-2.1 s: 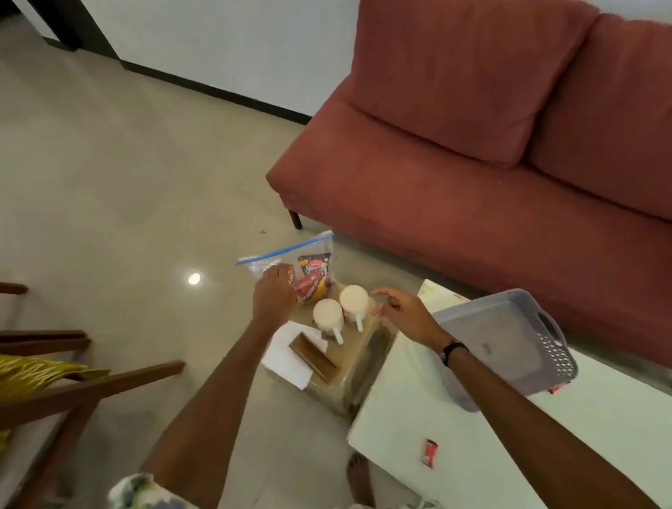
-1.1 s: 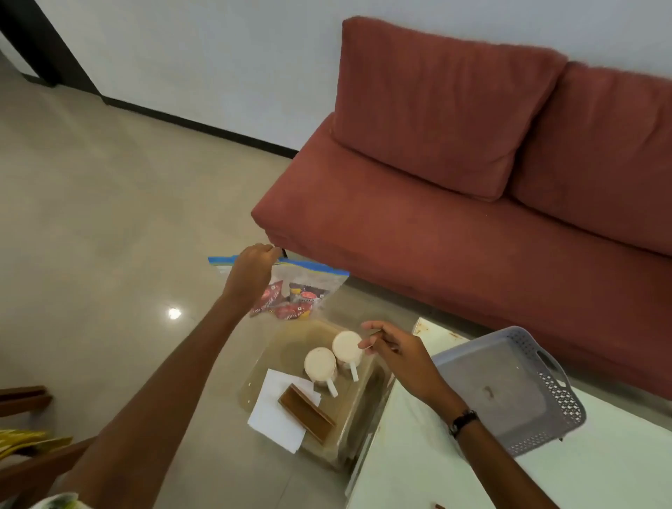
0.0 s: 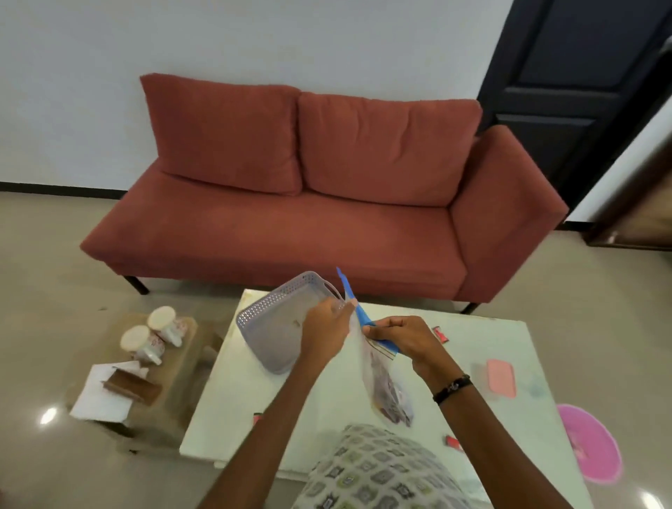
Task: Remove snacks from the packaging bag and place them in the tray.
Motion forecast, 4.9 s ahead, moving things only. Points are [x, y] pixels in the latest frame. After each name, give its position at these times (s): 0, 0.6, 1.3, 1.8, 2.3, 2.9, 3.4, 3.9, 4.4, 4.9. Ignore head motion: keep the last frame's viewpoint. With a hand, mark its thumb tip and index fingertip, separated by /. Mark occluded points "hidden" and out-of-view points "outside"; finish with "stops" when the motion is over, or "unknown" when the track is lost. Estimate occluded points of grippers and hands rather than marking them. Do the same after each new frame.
clear zip bag with blue seal: [378, 362] [366, 388] [352, 388] [339, 383] [329, 368] [343, 371] [327, 380] [339, 384] [322, 381] [326, 386]
red and yellow snack packet: hidden hidden hidden hidden hidden [339, 367] [334, 377] [337, 372] [324, 369] [312, 373]
salted peanuts packet: hidden hidden hidden hidden hidden hidden hidden [336, 414] [315, 417] [304, 414]
left hand: [352, 300]/[346, 317] [364, 351]/[370, 358] [361, 367]/[359, 358] [342, 366]/[337, 382] [339, 377]/[344, 396] [336, 377]/[336, 400] [311, 380]/[298, 384] [323, 334]/[322, 343] [300, 329]/[301, 340] [299, 331]/[302, 340]
right hand: [362, 334]/[369, 336] [373, 359]/[372, 368] [356, 364]/[362, 364] [350, 371]/[352, 373] [348, 384]/[348, 392] [349, 385]/[359, 398] [346, 363]/[348, 375] [363, 372]/[363, 377] [355, 326]/[359, 341] [366, 334]/[373, 335]

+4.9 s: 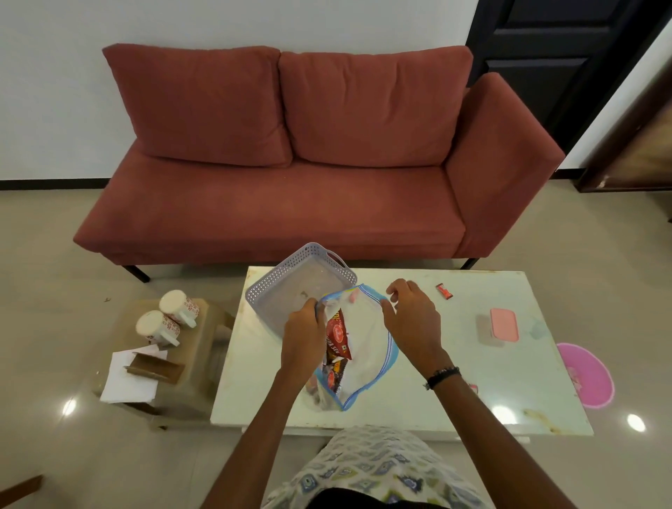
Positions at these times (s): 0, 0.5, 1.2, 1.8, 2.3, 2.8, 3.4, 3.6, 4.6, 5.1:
clear zip bag with blue seal: [352, 346] [365, 350] [353, 322] [302, 265] [286, 265] [292, 279] [291, 279] [292, 281] [296, 275] [293, 276]
red and yellow snack packet: [337, 336] [345, 332] [352, 293] [338, 205] [317, 236] [315, 256] stops
salted peanuts packet: [334, 374] [349, 374] [354, 338] [315, 276] [281, 272] [288, 285] [285, 287] [287, 291] [302, 235] [326, 260]
red and yellow snack packet: hidden hidden hidden hidden hidden [276, 273] [276, 277] [275, 278] [289, 283] [286, 284]
left hand: [321, 298]/[323, 307] [324, 299]/[325, 306] [311, 274]/[318, 286] [256, 243]/[262, 255] [244, 249]/[251, 256] [257, 269]/[264, 274] [270, 269]/[270, 274] [271, 272]/[270, 276] [267, 264]/[269, 267] [267, 264]/[264, 268]
right hand: [385, 296]/[391, 295] [352, 320]/[360, 319] [357, 282]/[364, 285] [354, 193]/[359, 198] [328, 227]/[329, 233] [322, 249]/[324, 252] [297, 269]/[294, 272] [302, 292]/[305, 292] [319, 227]/[325, 229] [335, 249]/[337, 249]

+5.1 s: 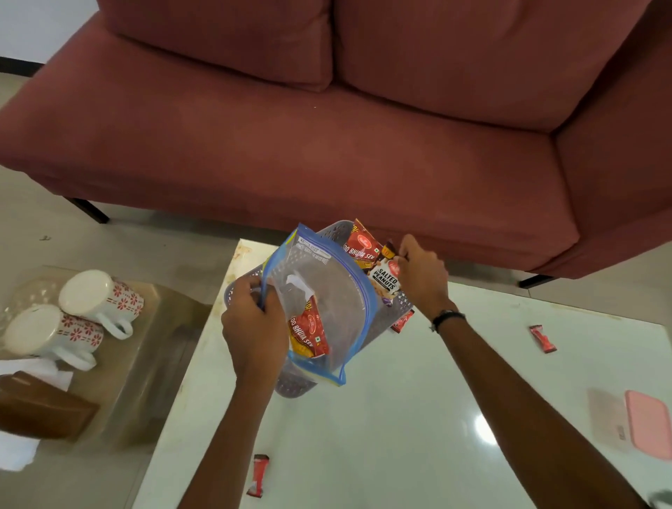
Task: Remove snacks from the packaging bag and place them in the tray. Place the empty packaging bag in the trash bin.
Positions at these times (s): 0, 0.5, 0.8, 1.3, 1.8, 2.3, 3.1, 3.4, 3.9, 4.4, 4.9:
clear zip bag with blue seal: [320, 304] [319, 304] [317, 308] [307, 329] [301, 321] [303, 289] [293, 302] [294, 302] [310, 298] [386, 346] hidden
red and yellow snack packet: [308, 331] [306, 329] [305, 330] [308, 333] [295, 303] [384, 199] [360, 277] [360, 278] [368, 277] stops
left hand: [269, 273]/[261, 275] [274, 278]/[263, 279] [282, 286]/[267, 283] [264, 304]/[259, 298] [262, 295]/[259, 294] [247, 291]/[244, 284] [255, 291]/[244, 298] [252, 293]/[244, 297] [271, 305]/[253, 291] [331, 316]/[297, 309] unknown
right hand: [401, 253]/[407, 255] [407, 268]/[409, 262] [385, 247]/[381, 241] [301, 313]/[313, 308] [304, 290]/[304, 292] [401, 184]/[418, 183] [360, 266]/[362, 264] [369, 260]/[366, 251] [354, 383]/[369, 314] [493, 374]/[490, 356] unknown

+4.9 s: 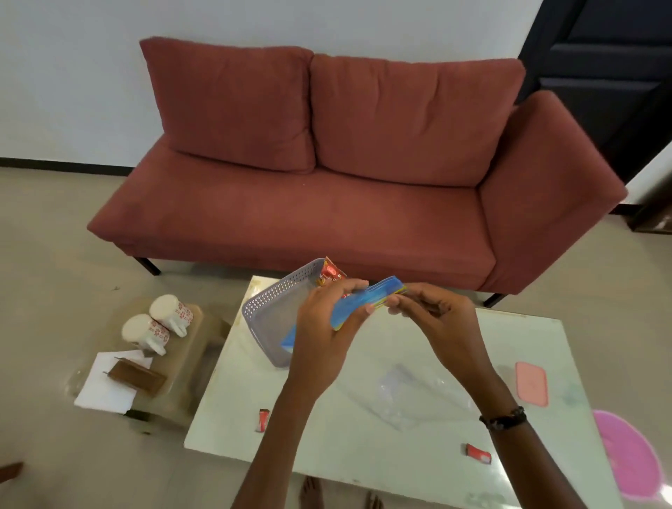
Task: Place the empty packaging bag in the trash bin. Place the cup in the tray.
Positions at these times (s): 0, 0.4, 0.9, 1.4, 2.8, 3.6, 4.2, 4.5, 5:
clear zip bag with blue seal: [378, 352] [452, 376] [546, 340] [641, 390] [615, 442] [621, 445] [621, 445] hidden hidden
left hand: [373, 301]/[371, 285] [411, 318]/[401, 312] [455, 320]/[442, 293] [595, 363]/[594, 359] [605, 461]/[602, 447] [620, 428]/[623, 423] [428, 394]/[433, 388] [341, 374]/[345, 369] [272, 374]/[276, 367]
right hand: [394, 299]/[387, 298] [487, 285]/[481, 284] outside outside [587, 456]/[582, 436] [641, 437]/[628, 429] [456, 399]/[447, 393] [379, 377]/[369, 375] [320, 363]/[309, 365]

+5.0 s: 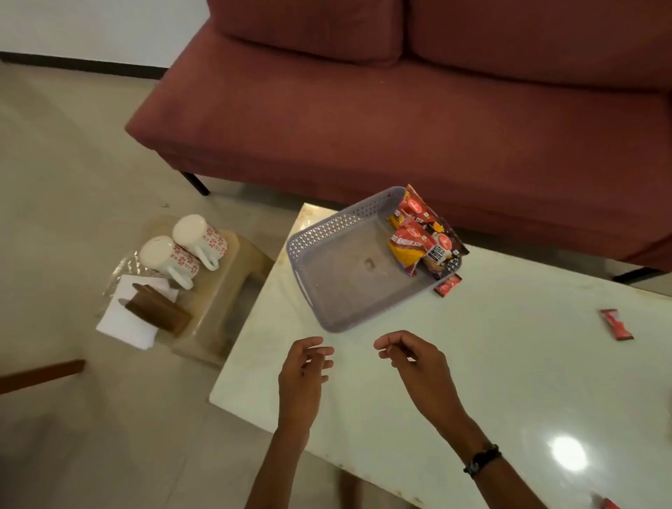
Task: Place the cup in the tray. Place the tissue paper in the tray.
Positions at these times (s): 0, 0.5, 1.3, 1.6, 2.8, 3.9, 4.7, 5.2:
white mug with red flowers: [169, 258] [169, 258] [179, 239] [270, 220] [361, 237] stops
white mug with red flowers: [198, 237] [198, 237] [222, 230] [329, 230] [388, 268] [393, 264] stops
brown wooden napkin holder: [158, 309] [158, 309] [158, 309] [158, 309] [158, 309] [157, 306] [189, 294] [323, 268]
left hand: [318, 351]/[325, 342] [185, 293]/[174, 288] [191, 255]/[196, 258] [276, 247]/[276, 255] [337, 253]/[345, 254] [140, 306]/[124, 295] [174, 299]/[160, 284] [305, 279]/[299, 256]
right hand: [393, 348]/[377, 349] [226, 274]/[217, 272] [221, 257]/[219, 260] [319, 265]/[316, 267] [363, 285]/[363, 281] [170, 289]/[173, 279] [184, 294]/[186, 286] [328, 278]/[327, 274]

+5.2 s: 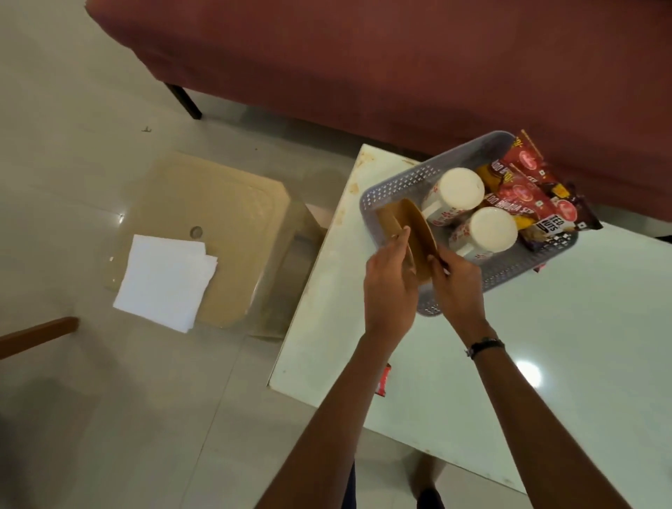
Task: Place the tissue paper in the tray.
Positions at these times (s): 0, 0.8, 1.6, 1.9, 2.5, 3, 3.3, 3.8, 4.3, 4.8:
brown wooden napkin holder: [410, 237] [407, 253] [404, 252] [404, 252] [404, 252] hidden hidden hidden hidden hidden
white tissue papers: [165, 281] [165, 281] [159, 281] [161, 280] [280, 228] [436, 291] [473, 296] [466, 281] [431, 244] [417, 229]
left hand: [420, 261]/[406, 228] [373, 252]/[372, 227] [164, 300]/[140, 323] [160, 297]/[154, 299] [264, 257]/[266, 237] [349, 242]/[399, 240] [410, 243]/[428, 237] [468, 268]/[434, 245] [426, 252]/[416, 252] [415, 237]/[408, 239]
right hand: [434, 256]/[426, 249] [424, 248]/[428, 230] [180, 272]/[188, 235] [193, 275]/[204, 268] [291, 241]/[298, 221] [452, 269]/[451, 248] [505, 253]/[503, 259] [480, 295]/[480, 272] [450, 254]/[455, 245] [427, 239]/[434, 236]

